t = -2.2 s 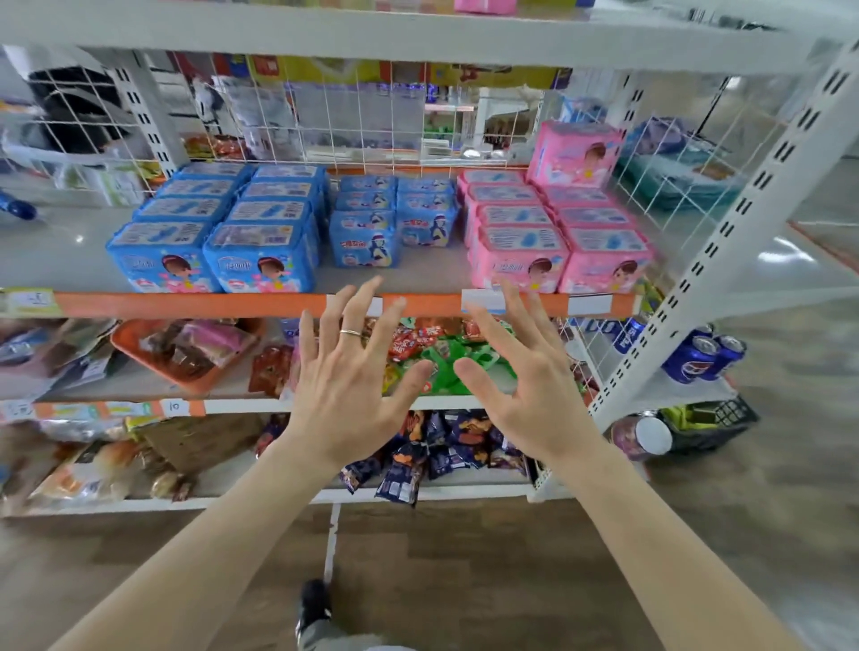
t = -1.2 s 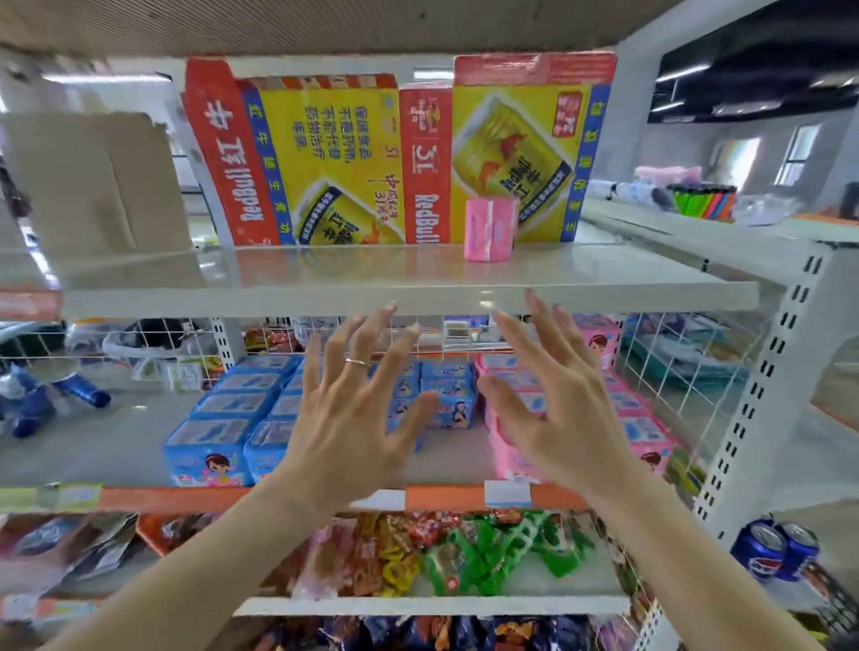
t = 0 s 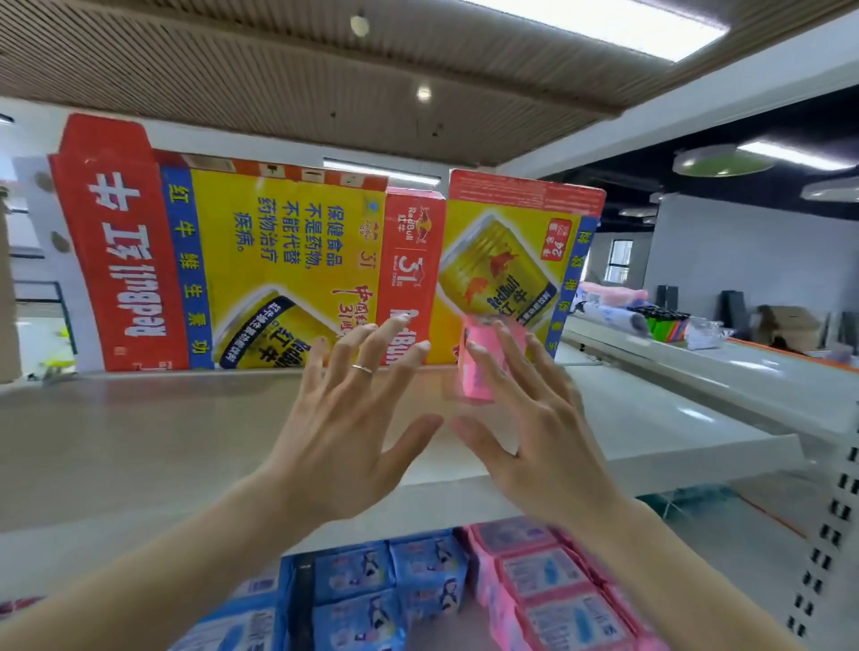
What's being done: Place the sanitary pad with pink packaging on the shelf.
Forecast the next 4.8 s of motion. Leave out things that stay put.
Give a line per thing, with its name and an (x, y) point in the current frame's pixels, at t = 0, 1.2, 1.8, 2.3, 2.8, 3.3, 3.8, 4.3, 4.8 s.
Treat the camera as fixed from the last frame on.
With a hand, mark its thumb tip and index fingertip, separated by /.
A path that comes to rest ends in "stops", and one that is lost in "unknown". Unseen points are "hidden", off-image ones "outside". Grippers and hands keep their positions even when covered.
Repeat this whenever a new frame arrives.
pink sanitary pad pack: (489, 357) (472, 358) (446, 334) (437, 330) (483, 307) (571, 352) (636, 435) (708, 650) outside
left hand: (435, 414)/(419, 351) (432, 319)/(408, 290) (421, 300)/(414, 302) (408, 292)/(396, 318) (438, 286)/(431, 269) (525, 329)/(490, 309) (693, 457)/(611, 395) outside outside
right hand: (456, 412)/(473, 338) (479, 320)/(472, 283) (494, 295)/(489, 282) (492, 305)/(478, 342) (522, 301)/(518, 344) (643, 373)/(614, 379) (778, 487)/(744, 458) outside outside

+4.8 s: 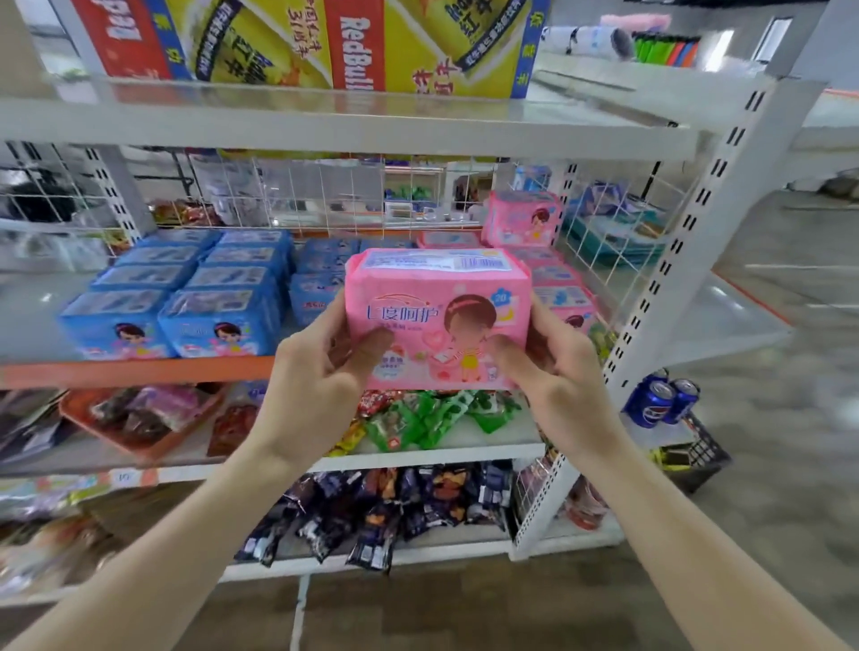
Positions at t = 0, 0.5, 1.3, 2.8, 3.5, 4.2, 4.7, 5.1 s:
pink sanitary pad pack: (438, 319) (376, 337) (381, 349) (473, 255) (440, 239) (449, 221) (446, 215) (445, 214)
left hand: (386, 336)/(390, 295) (322, 339)/(336, 312) (320, 302)/(319, 354) (466, 273)/(434, 261) (432, 248)/(410, 235) (444, 225)/(427, 228) stops
right hand: (489, 341)/(486, 301) (424, 349)/(428, 312) (442, 309)/(449, 369) (496, 272)/(511, 243) (461, 248)/(478, 218) (476, 247)/(482, 192) (532, 231)/(542, 193) (532, 234)/(552, 193)

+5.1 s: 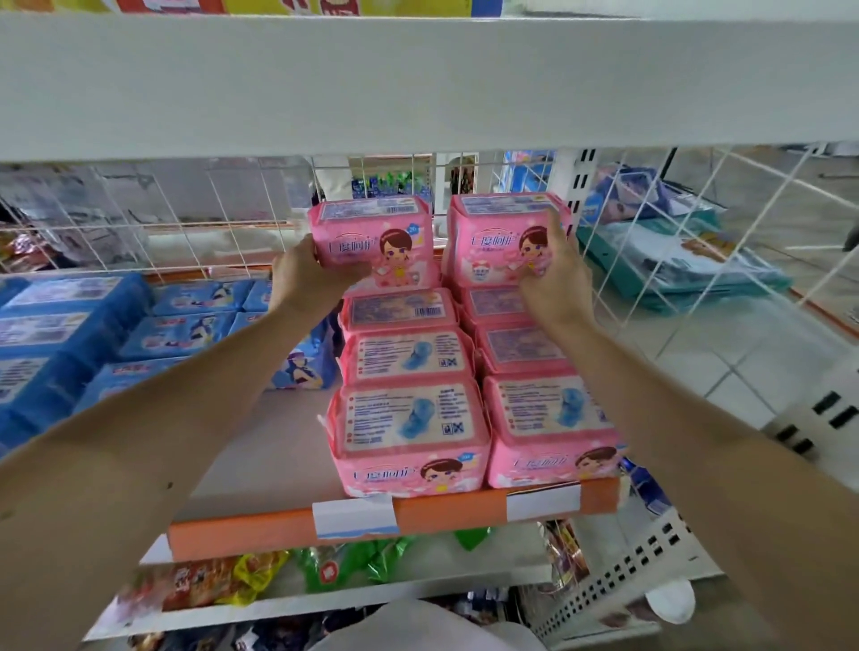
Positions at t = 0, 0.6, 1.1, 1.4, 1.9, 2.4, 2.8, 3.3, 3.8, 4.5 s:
pink sanitary pad pack: (373, 242) (395, 241) stops
left hand: (372, 264)/(347, 254) (396, 264)/(368, 262) (398, 265)/(373, 268) (402, 264)/(370, 272) (382, 285)/(382, 260) (393, 291)/(385, 252) (360, 353)/(366, 336) (371, 376)/(383, 332) (458, 487)/(435, 377) (454, 472)/(436, 398)
right hand: (519, 269)/(551, 199) (527, 270)/(547, 227) (541, 249)/(539, 259) (535, 249)/(532, 259) (540, 267)/(539, 246) (533, 279)/(542, 235) (558, 315)/(553, 277) (536, 326)/(538, 300) (477, 460)/(494, 351) (453, 477)/(481, 377)

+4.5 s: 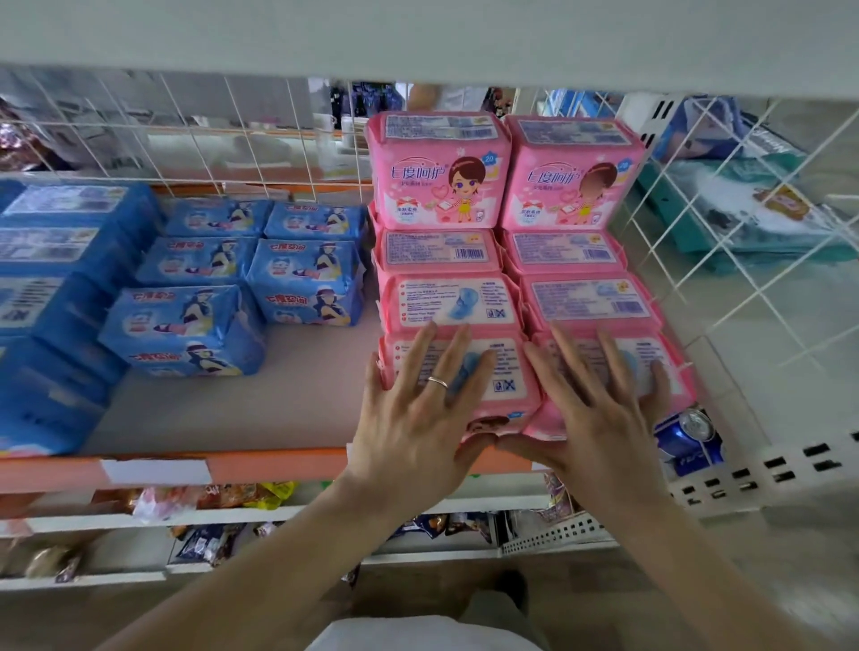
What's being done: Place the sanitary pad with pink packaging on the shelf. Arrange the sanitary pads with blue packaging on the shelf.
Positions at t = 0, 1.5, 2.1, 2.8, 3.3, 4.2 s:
left hand: (492, 428)/(477, 352) (204, 406)/(209, 325) (184, 413)/(182, 338) outside outside outside
right hand: (495, 435)/(529, 335) (302, 343)/(310, 286) (219, 336)/(246, 287) outside outside outside/(77, 204)

